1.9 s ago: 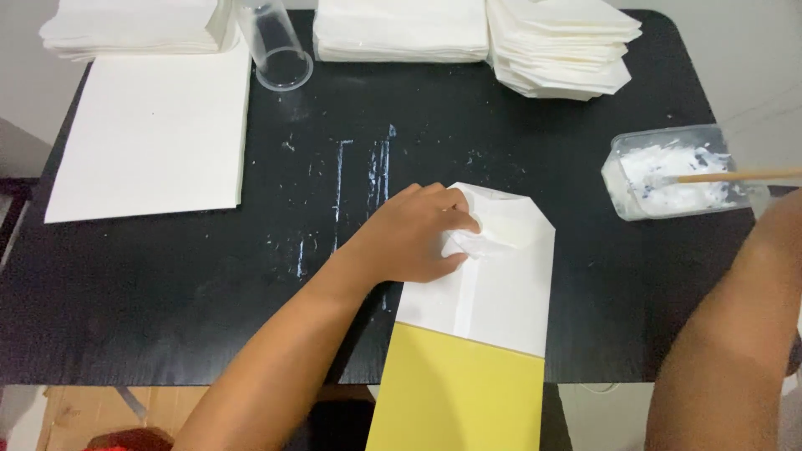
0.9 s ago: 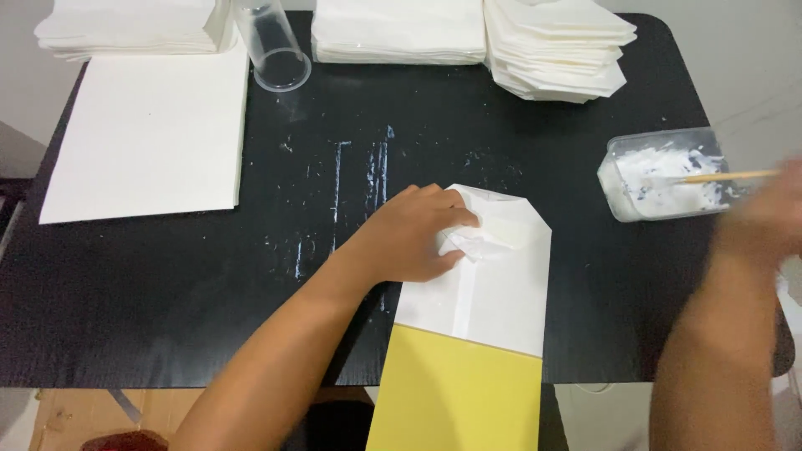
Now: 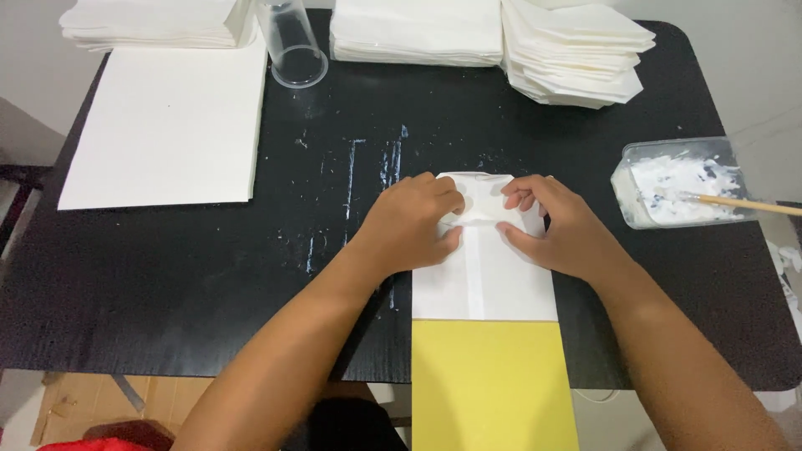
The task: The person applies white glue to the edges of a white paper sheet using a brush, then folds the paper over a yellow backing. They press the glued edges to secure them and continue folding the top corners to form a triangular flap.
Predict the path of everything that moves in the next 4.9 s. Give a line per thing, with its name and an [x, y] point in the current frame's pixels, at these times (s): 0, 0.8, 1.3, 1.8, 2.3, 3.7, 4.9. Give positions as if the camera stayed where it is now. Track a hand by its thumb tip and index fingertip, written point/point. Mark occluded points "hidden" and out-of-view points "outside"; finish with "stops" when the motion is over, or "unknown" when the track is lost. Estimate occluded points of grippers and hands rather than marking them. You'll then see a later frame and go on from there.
wooden glue brush: [767, 207] [767, 207] [767, 207] [767, 207] [767, 207] [767, 207] outside
left hand: [456, 230]/[461, 208] [454, 219]/[479, 202] [441, 237]/[449, 228] [455, 248]/[452, 222] [453, 244]/[443, 224] [477, 242]/[463, 212] [447, 245]/[456, 209]
right hand: [506, 233]/[505, 199] [504, 222]/[501, 202] [505, 225]/[498, 217] [506, 233]/[503, 226] [507, 230]/[507, 219] [511, 231]/[514, 228] outside

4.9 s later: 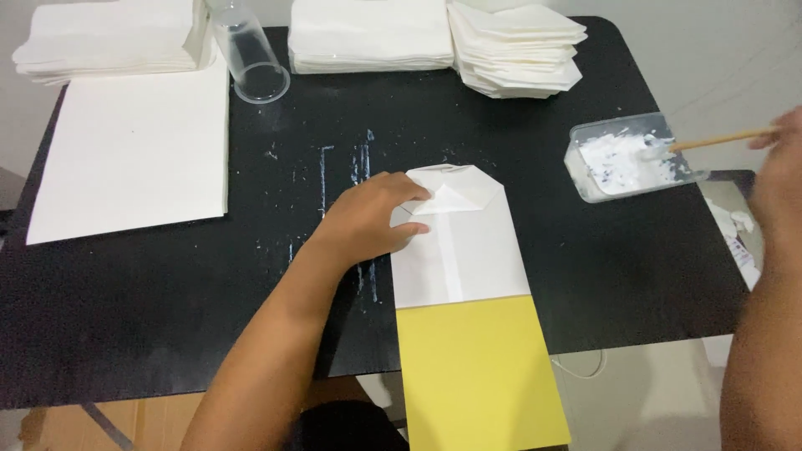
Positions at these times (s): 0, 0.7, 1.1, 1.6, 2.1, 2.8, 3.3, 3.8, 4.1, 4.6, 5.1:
wooden glue brush: [739, 135] [784, 119] [646, 102] [558, 85] [541, 100] [532, 111] [537, 111] [540, 108] [545, 106] [542, 105] [550, 106]
folded white paper sheet: [457, 238] [461, 231] [454, 226] stops
yellow backing board: [479, 375] [478, 373] [476, 372] [472, 360] stops
left hand: [423, 231]/[427, 197] [440, 220]/[432, 170] [444, 215]/[438, 170] [461, 214]/[442, 164] [466, 227]/[444, 172] [462, 238]/[446, 187] [461, 236]/[445, 188] [465, 228]/[444, 182] [470, 217]/[449, 168] stops
right hand: [796, 125]/[774, 127] outside [708, 70]/[704, 86] [590, 54]/[582, 75] [555, 82]/[555, 90] [514, 115]/[518, 109] [520, 112]/[524, 107] [518, 110]/[523, 105] [534, 103]/[540, 97] [521, 106]/[525, 103] [536, 103]/[541, 99]

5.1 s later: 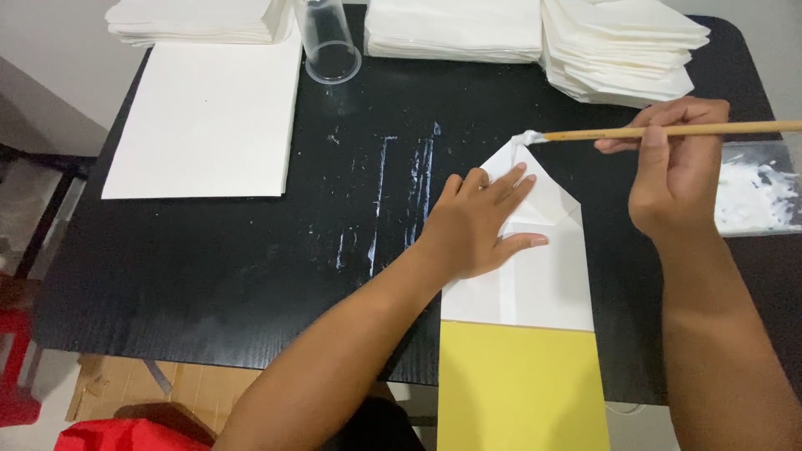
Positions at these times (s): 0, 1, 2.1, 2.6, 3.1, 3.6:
wooden glue brush: [677, 130] [678, 139] [691, 156] [700, 155] stops
right hand: [656, 124]/[662, 119] [641, 134]/[647, 128] [647, 143]/[660, 148] [651, 143]/[661, 156] [664, 141]/[677, 151] [660, 137]/[672, 149]

